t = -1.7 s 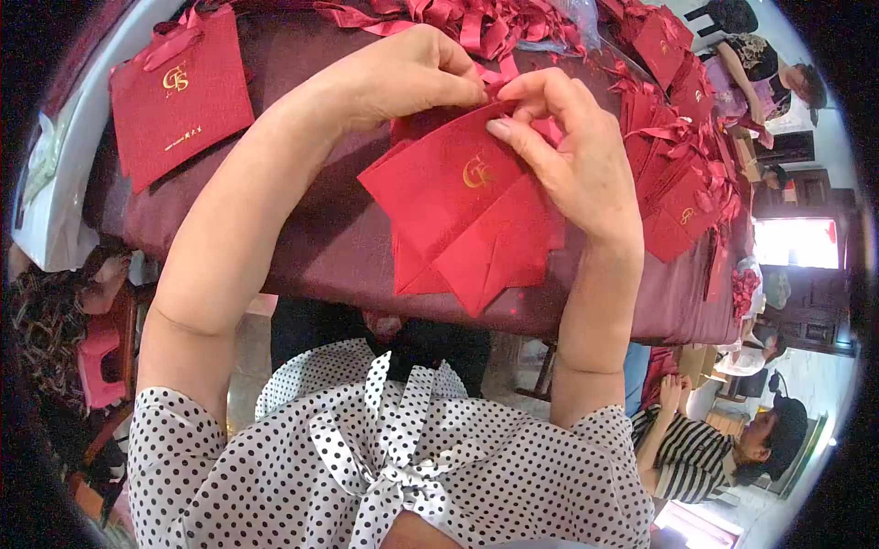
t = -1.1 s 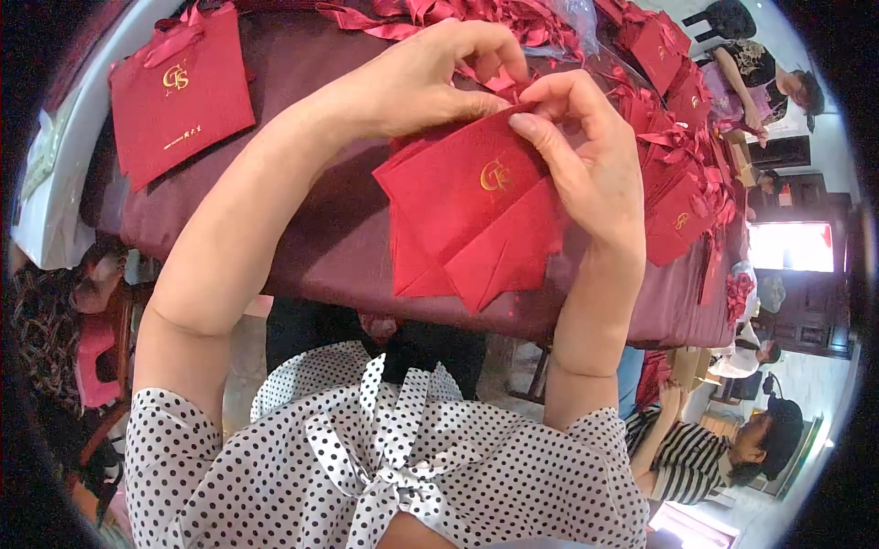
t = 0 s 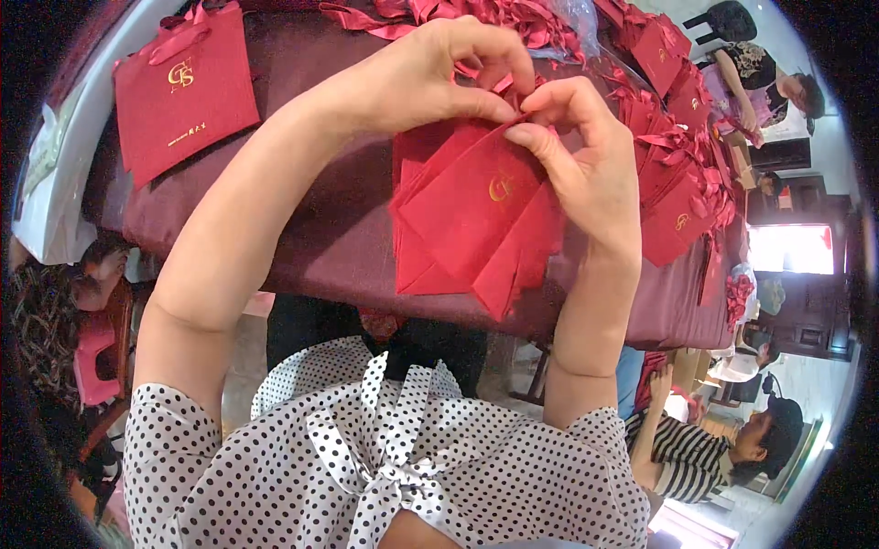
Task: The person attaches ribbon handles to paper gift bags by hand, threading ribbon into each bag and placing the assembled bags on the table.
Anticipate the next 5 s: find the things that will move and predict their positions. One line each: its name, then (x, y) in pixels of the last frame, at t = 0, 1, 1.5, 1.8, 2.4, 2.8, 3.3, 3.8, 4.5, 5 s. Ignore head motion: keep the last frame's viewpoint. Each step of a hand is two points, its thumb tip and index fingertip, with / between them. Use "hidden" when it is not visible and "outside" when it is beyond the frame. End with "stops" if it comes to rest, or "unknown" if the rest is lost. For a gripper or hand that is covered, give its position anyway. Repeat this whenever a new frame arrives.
red paper gift bag with gold logo: (485, 213) (519, 176) (509, 144) (513, 146) (507, 151) (504, 155) (509, 160) (487, 151) (480, 157) (485, 172)
red satin ribbon: (519, 96) (519, 85) (639, 108) (619, 112) (545, 138) (550, 150) (556, 119) (511, 84) (504, 70) (506, 68)
left hand: (504, 114)/(506, 89) (468, 130)/(465, 101) (470, 73)/(444, 72) (479, 72)/(455, 76) (495, 63)/(506, 65) (493, 69)/(500, 78) (501, 81)/(500, 83) (491, 101)/(488, 104) (500, 86)/(496, 81) (483, 88)/(479, 74)
right hand: (509, 127)/(532, 105) (543, 100)/(562, 76) (728, 196)/(735, 167) (740, 177)/(744, 142) (546, 81)/(538, 67) (539, 86)/(528, 78) (524, 101)/(527, 97) (499, 119)/(508, 119) (517, 91)/(524, 89) (518, 90)/(522, 90)

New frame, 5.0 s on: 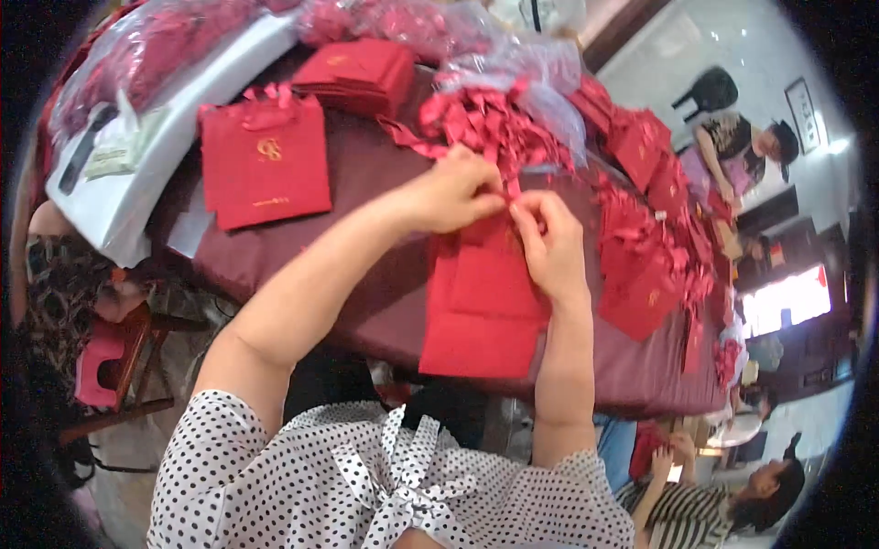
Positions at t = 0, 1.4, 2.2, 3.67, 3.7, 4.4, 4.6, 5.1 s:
red paper gift bag with gold logo: (494, 268) (477, 264) (488, 308) (533, 248) (530, 245) (522, 229) (540, 230) (603, 240)
red satin ribbon: (512, 192) (515, 192) (489, 240) (499, 168) (500, 169) (499, 176) (495, 160) (670, 189)
left hand: (496, 206)/(493, 194) (497, 201)/(492, 199) (460, 234)/(464, 228) (462, 113)/(464, 127) (456, 106)/(460, 121) (457, 108)/(464, 118) (467, 106)/(491, 105) (503, 151)/(523, 177)
right hand: (520, 208)/(523, 209) (497, 214)/(505, 209) (480, 250)/(498, 239) (513, 254)/(549, 231) (513, 253)/(549, 229) (498, 261)/(535, 228) (520, 239)/(562, 214) (684, 241)/(653, 191)

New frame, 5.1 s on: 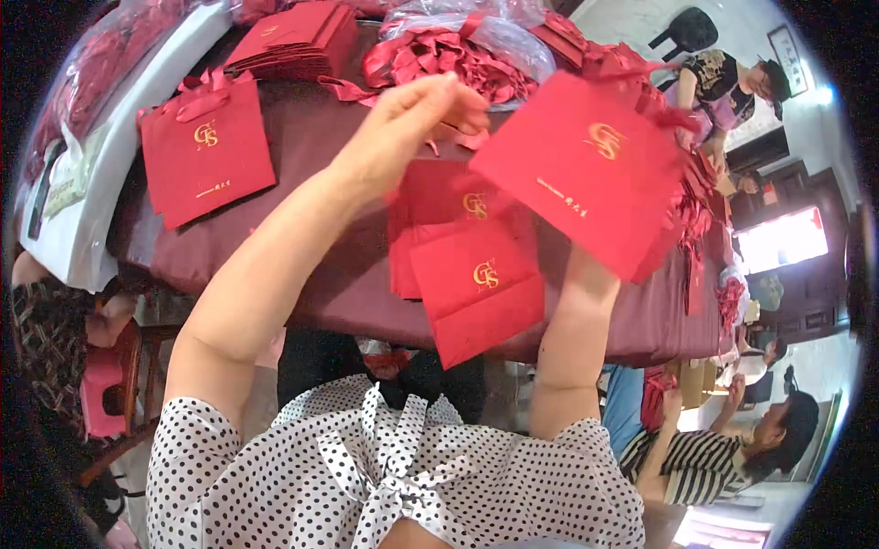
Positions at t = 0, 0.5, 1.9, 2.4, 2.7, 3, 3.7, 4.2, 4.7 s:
red paper gift bag with gold logo: (588, 172) (469, 181) (367, 50) (450, 217) (449, 219) (457, 218) (457, 228) (457, 241) (371, 245)
red satin ribbon: hidden hidden (482, 109) (536, 180) (555, 210) (520, 157) (519, 175) (578, 232) (530, 197)
left hand: (450, 80)/(482, 108) (476, 130)/(464, 101) (286, 5)/(310, 1) (446, 156)/(426, 150) (446, 155)/(430, 144) (450, 152)/(431, 141) (457, 158)/(449, 145) (449, 148)/(453, 137) (383, 126)/(400, 105)
right hand: (683, 168)/(640, 113) (542, 105)/(491, 98) (502, 113)/(510, 112) (593, 214)/(596, 212) (584, 204)/(591, 195) (523, 148)/(528, 146) (496, 165)/(501, 161) (486, 163)/(490, 163) (452, 174)/(464, 165)

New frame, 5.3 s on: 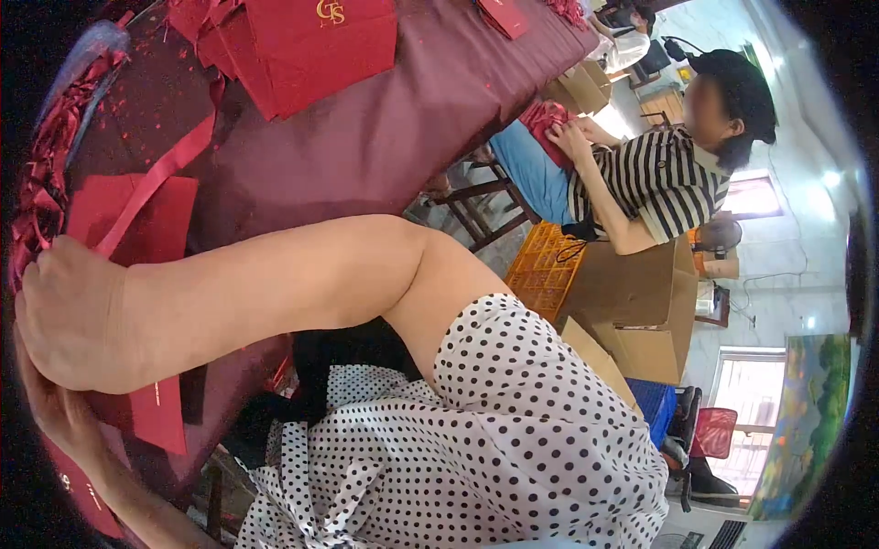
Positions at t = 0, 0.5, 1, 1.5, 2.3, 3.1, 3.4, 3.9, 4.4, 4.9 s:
red paper gift bag with gold logo: (148, 409) (141, 409) (133, 389) (108, 375) (97, 328) (93, 317) (90, 343) (94, 339) (99, 344) (109, 362)
red satin ribbon: (162, 172) (146, 181) (160, 179) (42, 289) (71, 214) hidden hidden hidden (33, 287) (41, 259)
left hand: (60, 362)/(34, 330) (44, 353)/(37, 317) (58, 332)/(54, 309) unknown
right hand: (80, 354)/(73, 323) (64, 350)/(59, 326) (77, 348)/(54, 327) (62, 286)/(51, 275) (96, 229)/(77, 177) unknown

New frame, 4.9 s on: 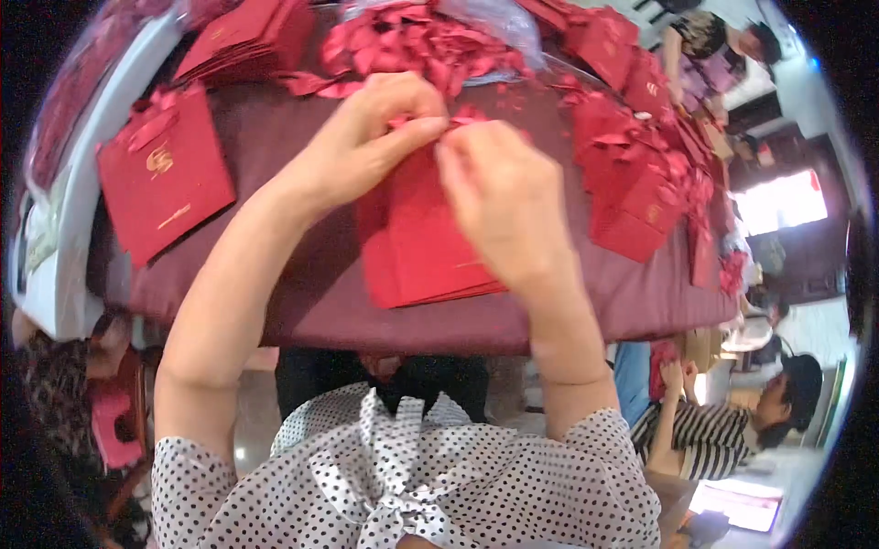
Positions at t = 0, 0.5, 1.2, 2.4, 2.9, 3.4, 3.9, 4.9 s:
red paper gift bag with gold logo: (433, 226) (409, 239) (434, 221) (458, 198) (429, 193) (431, 214) (493, 158) (172, 157)
red satin ribbon: (467, 117) (538, 162) (457, 114) (400, 138) (418, 133) (387, 104) (276, 98) (146, 116)
left hand: (439, 128)/(420, 129) (412, 113)/(416, 113) (436, 113)/(419, 121) (346, 111)/(332, 110) (368, 92)/(364, 99) (326, 35)/(343, 37) (479, 131)/(487, 122) (149, 142)/(124, 113)
right hand: (449, 154)/(455, 150) (433, 145)/(443, 147) (447, 144)/(445, 136) (458, 220)/(482, 182) (448, 221)/(477, 187) (431, 186)/(472, 152) (511, 133)/(605, 80) (438, 168)/(464, 116)

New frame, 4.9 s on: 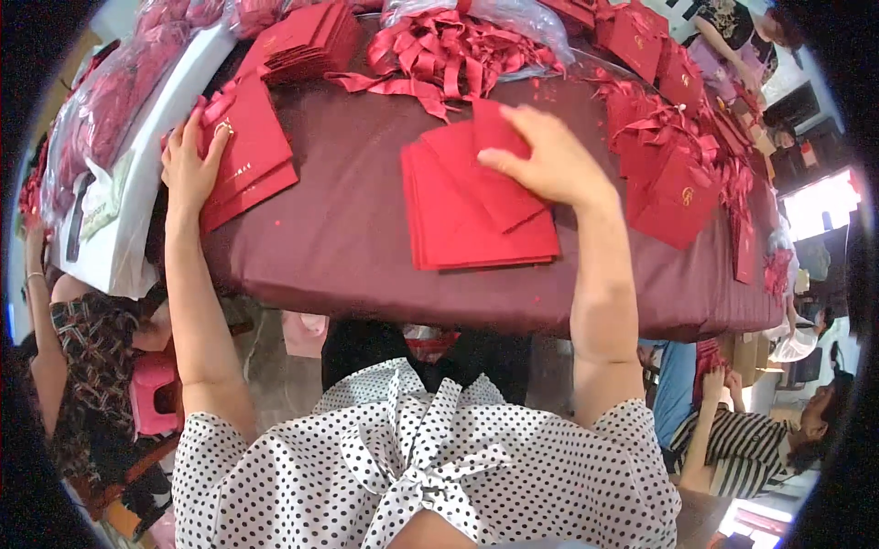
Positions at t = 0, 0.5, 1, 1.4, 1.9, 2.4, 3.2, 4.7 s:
red paper gift bag with gold logo: (505, 172) (473, 177) (477, 183) (472, 188) (455, 190) (459, 185) (465, 198) (479, 206)
left hand: (218, 130)/(193, 105) (457, 130)/(449, 119) (474, 149)/(453, 119) (455, 133)/(452, 128) (457, 142)/(436, 133) (457, 127)/(450, 120) (462, 138)/(470, 129) (474, 132)/(465, 124)
right hand: (484, 153)/(507, 109) (473, 141)/(476, 121) (502, 97)/(495, 84) (546, 105)/(541, 95) (548, 105)/(552, 102) (509, 113)/(509, 110) (503, 131)/(504, 126) (490, 130)/(494, 119)

